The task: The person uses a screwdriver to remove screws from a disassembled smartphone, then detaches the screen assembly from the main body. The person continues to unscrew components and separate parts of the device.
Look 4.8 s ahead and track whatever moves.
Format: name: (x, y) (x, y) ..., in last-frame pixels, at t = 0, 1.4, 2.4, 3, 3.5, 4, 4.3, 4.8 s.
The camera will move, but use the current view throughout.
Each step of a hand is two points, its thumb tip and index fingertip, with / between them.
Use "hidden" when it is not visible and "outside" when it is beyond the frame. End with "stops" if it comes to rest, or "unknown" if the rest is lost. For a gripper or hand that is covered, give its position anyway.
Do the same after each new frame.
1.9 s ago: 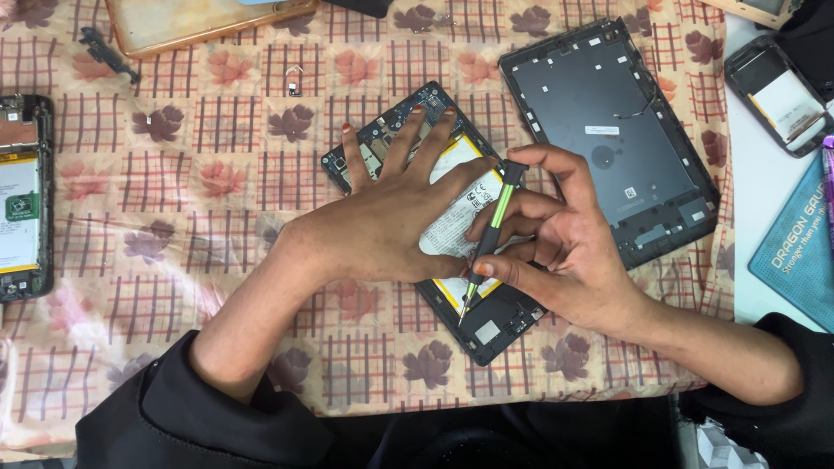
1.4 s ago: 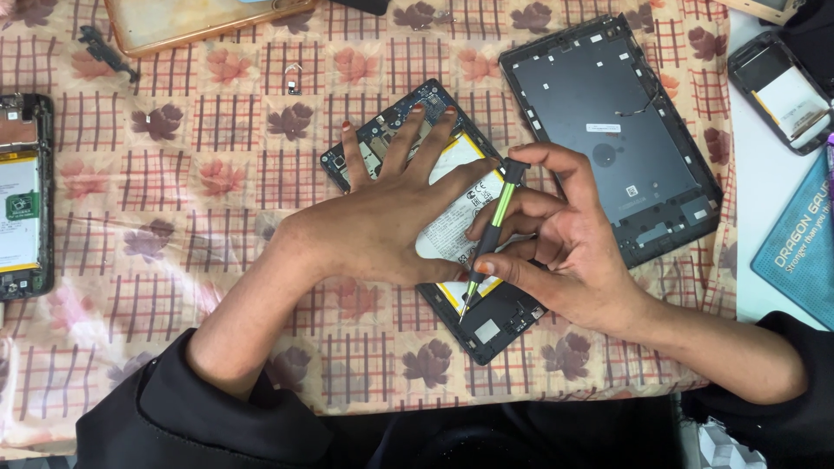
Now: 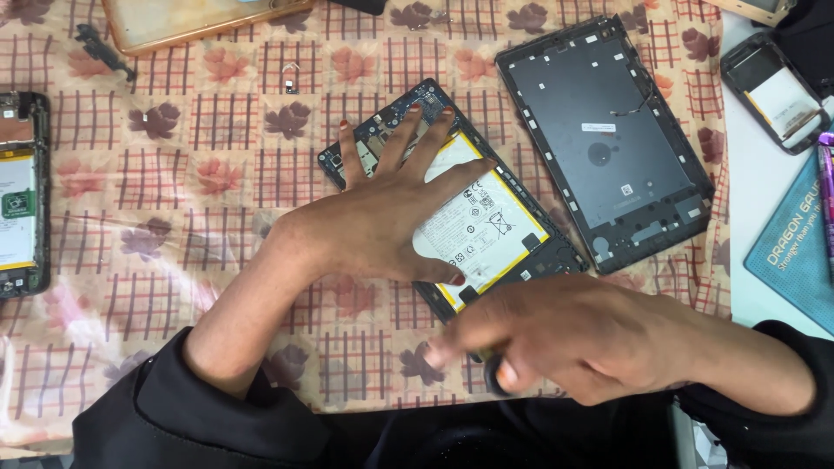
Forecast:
green and black screwdriver: (495, 370) (491, 350) (681, 78) (690, 89) (671, 95) (687, 91) (679, 99) (674, 99)
dark grey tablet back cover: (605, 141) (605, 141) (605, 141) (607, 146) (607, 143) (631, 155) (624, 157) (617, 155)
left hand: (452, 295)/(489, 163) (446, 295)/(490, 159) (476, 207)/(481, 144) (469, 205)/(477, 141) (453, 182)/(479, 133) (439, 171)/(447, 110) (436, 173)/(429, 107) (439, 174)/(437, 104)
right hand: (506, 374)/(511, 362) (498, 348)/(500, 335) (681, 107)/(674, 46) (671, 98)/(731, 9) (689, 127)/(680, 65) (704, 130)/(687, 71) (706, 136)/(684, 76) (678, 117)/(687, 73)

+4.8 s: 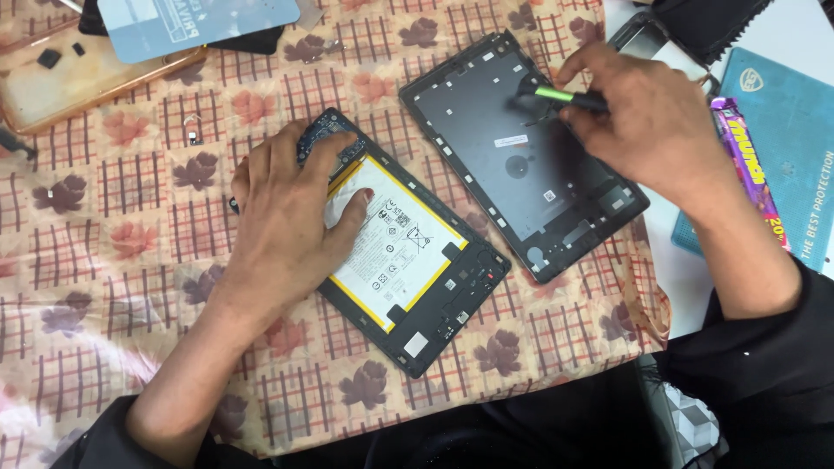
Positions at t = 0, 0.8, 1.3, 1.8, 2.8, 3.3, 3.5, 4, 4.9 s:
green and black screwdriver: (563, 96) (555, 82) (543, 91) (544, 92) (564, 74) (556, 82) (516, 145) (484, 219) (487, 213)
opened tablet body with white battery: (370, 242) (392, 278) (392, 276) (392, 278) (392, 276) (391, 277) (370, 280) stops
dark grey tablet back cover: (524, 155) (522, 154) (521, 154) (511, 177) stops
small thin dark strip: (536, 121) (536, 121) (536, 121) (536, 121) (536, 121) (498, 169) (483, 188) (446, 236) (443, 231)
left hand: (361, 202)/(346, 136) (395, 235)/(401, 168) (399, 235)/(399, 167) (400, 232)/(400, 170) (401, 229)/(400, 176) (398, 233)/(400, 178) (408, 221)/(410, 167) (432, 240)/(439, 217) (429, 242)/(425, 222)
right hand: (570, 111)/(568, 71) (569, 107)/(551, 85) (545, 110)/(546, 85) (536, 113)/(539, 102) (554, 102)/(546, 84) (540, 115)/(537, 90) (506, 177)/(497, 160) (484, 255)/(460, 225) (486, 247)/(463, 196)

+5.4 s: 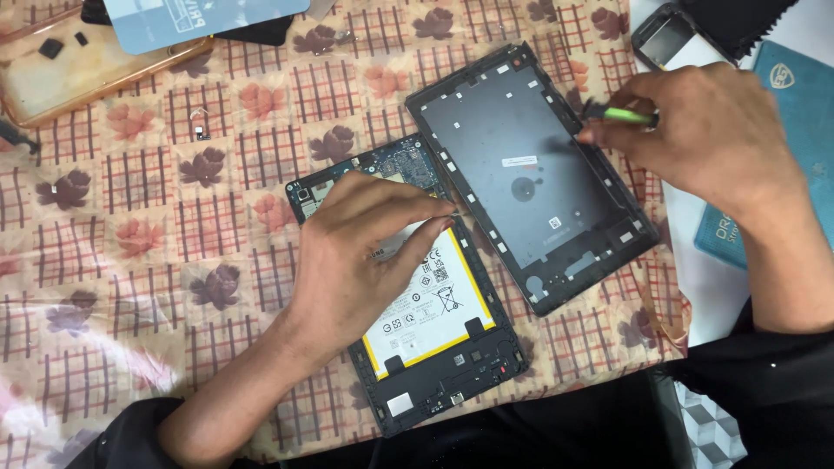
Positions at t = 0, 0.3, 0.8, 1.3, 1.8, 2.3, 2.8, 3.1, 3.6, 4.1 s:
green and black screwdriver: (625, 116) (594, 116) (605, 122) (507, 197) (482, 217) (477, 220) (476, 224) (477, 220) (491, 208) (507, 225)
dark grey tablet back cover: (532, 176) (531, 170) (542, 211) (536, 292) (542, 294) (541, 296) (538, 299) stops
small thin dark strip: (452, 216) (462, 220) (469, 188) (442, 218) (435, 219) hidden hidden hidden (446, 228) (446, 233)
left hand: (439, 229)/(441, 215) (431, 225)/(439, 213) (436, 217)/(429, 204) (418, 210)/(427, 192) (423, 220)/(431, 202) (427, 229)/(428, 218) (426, 232)/(429, 220) (427, 234)/(426, 221) (424, 231)/(429, 223) (433, 238)/(436, 220)
right hand: (597, 136)/(628, 121) (588, 132)/(589, 107) (586, 132)/(577, 118) (494, 213)/(485, 192) (487, 223)/(477, 211) (484, 230)/(481, 215) (479, 236)/(477, 223) (480, 236)/(484, 218) (481, 225)/(474, 221) (487, 240)/(458, 209)

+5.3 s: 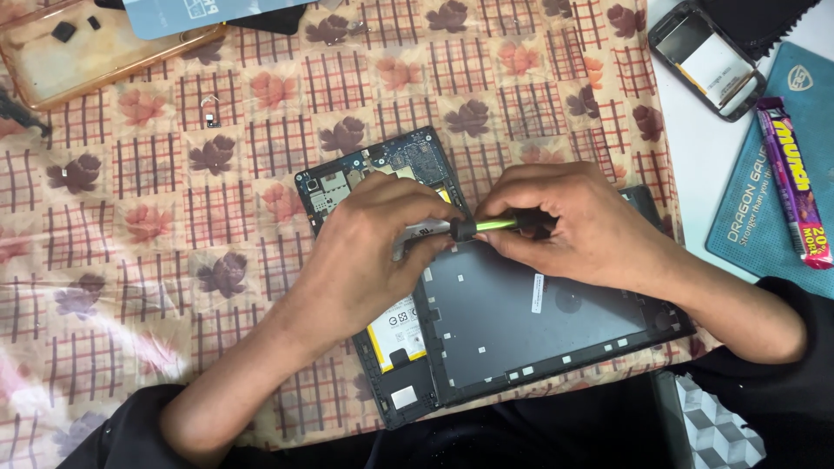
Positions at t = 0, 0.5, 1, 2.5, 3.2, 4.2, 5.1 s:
green and black screwdriver: (502, 224) (492, 231) (498, 228) (478, 226) (488, 226) (487, 241) (493, 240)
left hand: (442, 246)/(451, 222) (431, 248)/(439, 229) (432, 240)/(435, 228) (439, 240)/(434, 234) (440, 238)/(435, 231) (439, 246)/(444, 244) (456, 267)/(440, 240)
right hand: (494, 244)/(485, 230) (486, 245)/(484, 228) (495, 245)/(480, 217) (489, 236)/(496, 214) (491, 240)/(494, 216) (499, 229)/(481, 226) (482, 249)/(477, 225)

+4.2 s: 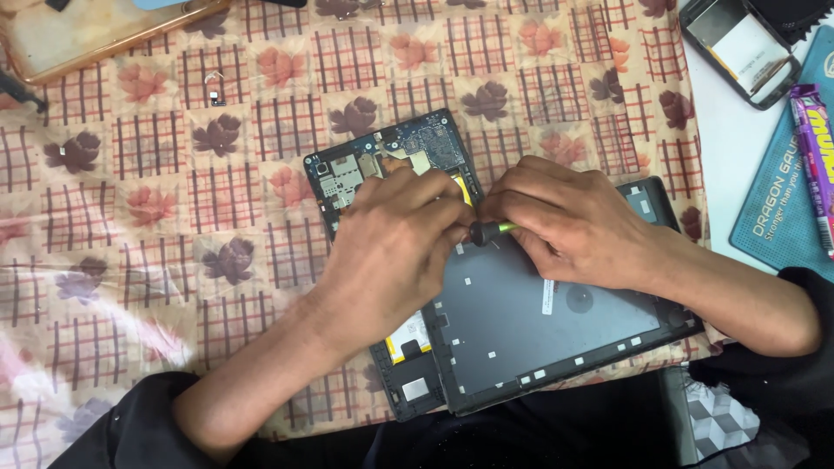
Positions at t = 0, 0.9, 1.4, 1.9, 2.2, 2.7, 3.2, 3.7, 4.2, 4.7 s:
green and black screwdriver: (500, 228) (507, 228) (502, 229) (519, 212) (518, 208) (514, 210) (514, 210) (513, 212) (502, 219) (501, 222)
left hand: (452, 233)/(457, 230) (468, 254)/(454, 226) (467, 252)/(454, 225) (449, 251)/(451, 224) (446, 236)/(449, 224) (439, 235)/(443, 226) (444, 249)/(439, 225) (447, 229)/(438, 221) (425, 236)/(434, 224) (436, 229)/(441, 219)
right hand: (513, 216)/(495, 212) (495, 236)/(491, 212) (490, 237)/(490, 214) (504, 252)/(497, 209) (504, 236)/(498, 213) (500, 225)/(497, 208) (496, 229)/(500, 215) stops

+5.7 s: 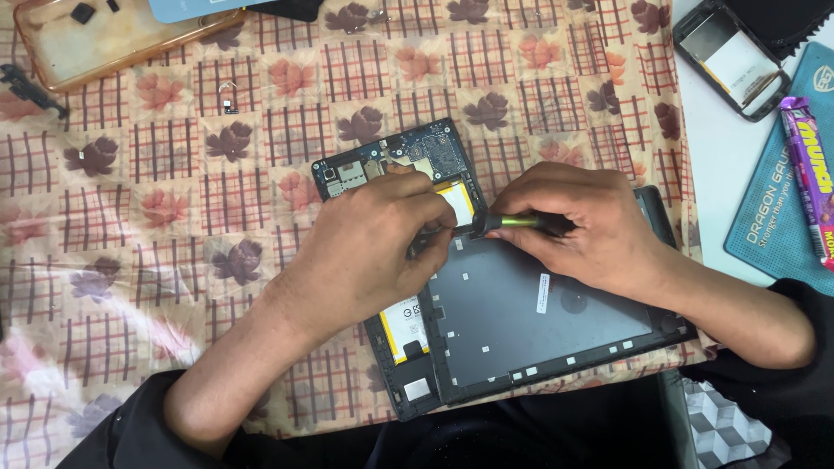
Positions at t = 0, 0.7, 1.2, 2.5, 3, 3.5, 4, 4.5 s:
left hand: (440, 240)/(438, 230) (455, 238)/(446, 233) (458, 242)/(445, 235) (447, 232)/(454, 224) (431, 240)/(442, 228) (437, 240)/(433, 236) (414, 239)/(424, 234) (439, 238)/(432, 236)

